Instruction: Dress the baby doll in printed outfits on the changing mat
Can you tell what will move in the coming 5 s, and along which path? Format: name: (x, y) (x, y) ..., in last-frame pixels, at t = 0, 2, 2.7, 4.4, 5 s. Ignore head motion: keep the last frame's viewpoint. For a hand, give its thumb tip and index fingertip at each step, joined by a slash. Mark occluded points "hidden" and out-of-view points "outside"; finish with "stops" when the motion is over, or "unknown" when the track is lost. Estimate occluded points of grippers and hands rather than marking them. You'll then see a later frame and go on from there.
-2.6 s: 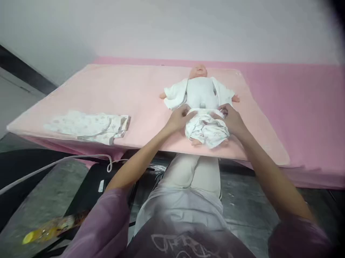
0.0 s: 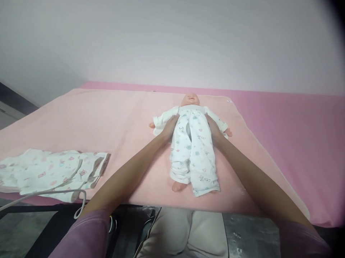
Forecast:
white printed baby pants: (193, 148) (192, 144) (194, 162) (192, 154) (193, 152)
left hand: (181, 113)/(181, 121) (182, 105)/(179, 106) (168, 177)/(168, 172) (178, 145)/(179, 145) (174, 146)/(172, 146)

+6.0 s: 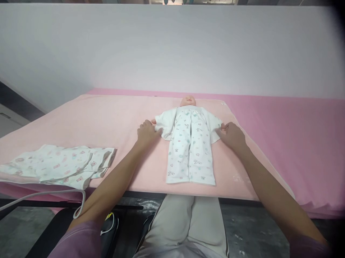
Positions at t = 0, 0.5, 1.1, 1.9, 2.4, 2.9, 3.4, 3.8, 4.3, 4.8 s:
white printed baby shirt: (189, 124) (189, 116) (189, 119) (188, 123) stops
left hand: (162, 128)/(154, 125) (175, 105)/(172, 107) (168, 139)/(171, 134) (189, 120)/(189, 118) (191, 120)/(190, 121) (192, 120)/(190, 121) (193, 119)/(191, 120) (194, 118)/(191, 120) (191, 118)/(191, 120) (193, 119)/(185, 122)
right hand: (217, 129)/(223, 129) (208, 106)/(213, 109) (205, 136)/(210, 139) (192, 119)/(195, 121) (195, 118)/(199, 120) (195, 119)/(196, 119) (195, 118)/(196, 119) (194, 117)/(196, 118) (193, 117)/(194, 117) (190, 119)/(195, 118)

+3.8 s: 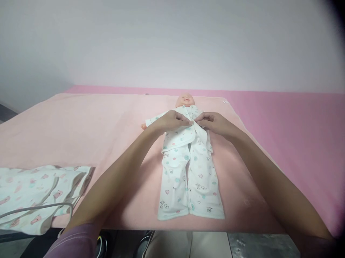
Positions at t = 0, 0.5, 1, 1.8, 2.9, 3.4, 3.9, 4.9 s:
left hand: (194, 126)/(190, 127) (191, 125)/(189, 127) (193, 126)/(183, 129) (193, 124)/(185, 126) unknown
right hand: (195, 124)/(196, 125) (193, 124)/(194, 123) (189, 126)/(195, 125) (194, 121)/(196, 127) (190, 114)/(195, 117) (193, 114)/(194, 116) (193, 115)/(191, 114) (188, 117)/(192, 115)

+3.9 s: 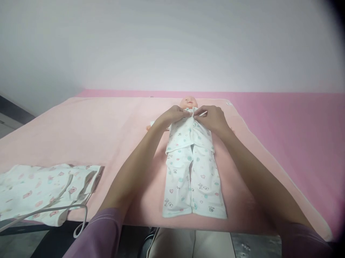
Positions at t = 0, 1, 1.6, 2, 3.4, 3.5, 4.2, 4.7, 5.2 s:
left hand: (192, 116)/(184, 118) (191, 118)/(189, 120) (193, 116)/(182, 121) (191, 117)/(186, 120) (190, 106)/(190, 107) (191, 107)/(190, 107) (190, 107)/(188, 110) (189, 108)/(188, 109) (189, 110)/(182, 109)
right hand: (196, 118)/(194, 117) (191, 119)/(195, 117) (194, 117)/(195, 117) (190, 116)/(194, 119) (192, 107)/(194, 107) (191, 106)/(194, 106) (189, 109)/(192, 108) stops

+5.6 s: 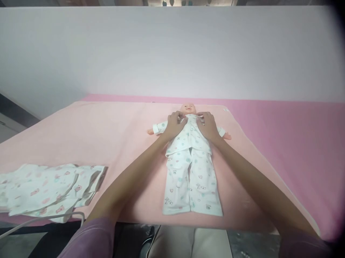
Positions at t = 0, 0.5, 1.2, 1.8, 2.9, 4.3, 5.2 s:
white printed baby pants: (191, 173) (191, 173) (191, 173) (191, 173) (196, 166) (194, 171) (194, 171)
left hand: (186, 119)/(184, 119) (194, 126)/(191, 118) (189, 129)/(189, 121) (172, 158)/(172, 150) (178, 173)/(171, 168) outside/(198, 241) outside
right hand: (197, 119)/(195, 117) (202, 138)/(197, 129) (206, 140)/(199, 131) (207, 158)/(209, 151) (217, 173)/(209, 172) (205, 249)/(198, 221) (213, 242)/(209, 233)

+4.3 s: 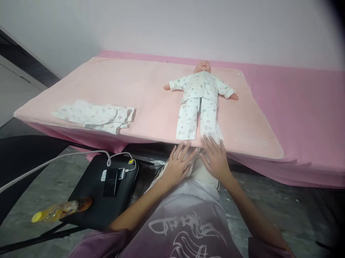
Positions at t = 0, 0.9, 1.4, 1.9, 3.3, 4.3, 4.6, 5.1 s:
small black device: (111, 182) (111, 182) (111, 182) (112, 181) (175, 164) stops
left hand: (190, 164)/(197, 151) (206, 175)/(204, 180) (127, 179)/(118, 181) (121, 186)/(106, 186) (182, 173)/(169, 161) stops
right hand: (201, 155)/(199, 140) (205, 166)/(204, 162) (206, 165)/(205, 163) (203, 164)/(203, 162) (179, 153)/(176, 144) (178, 154)/(176, 145) stops

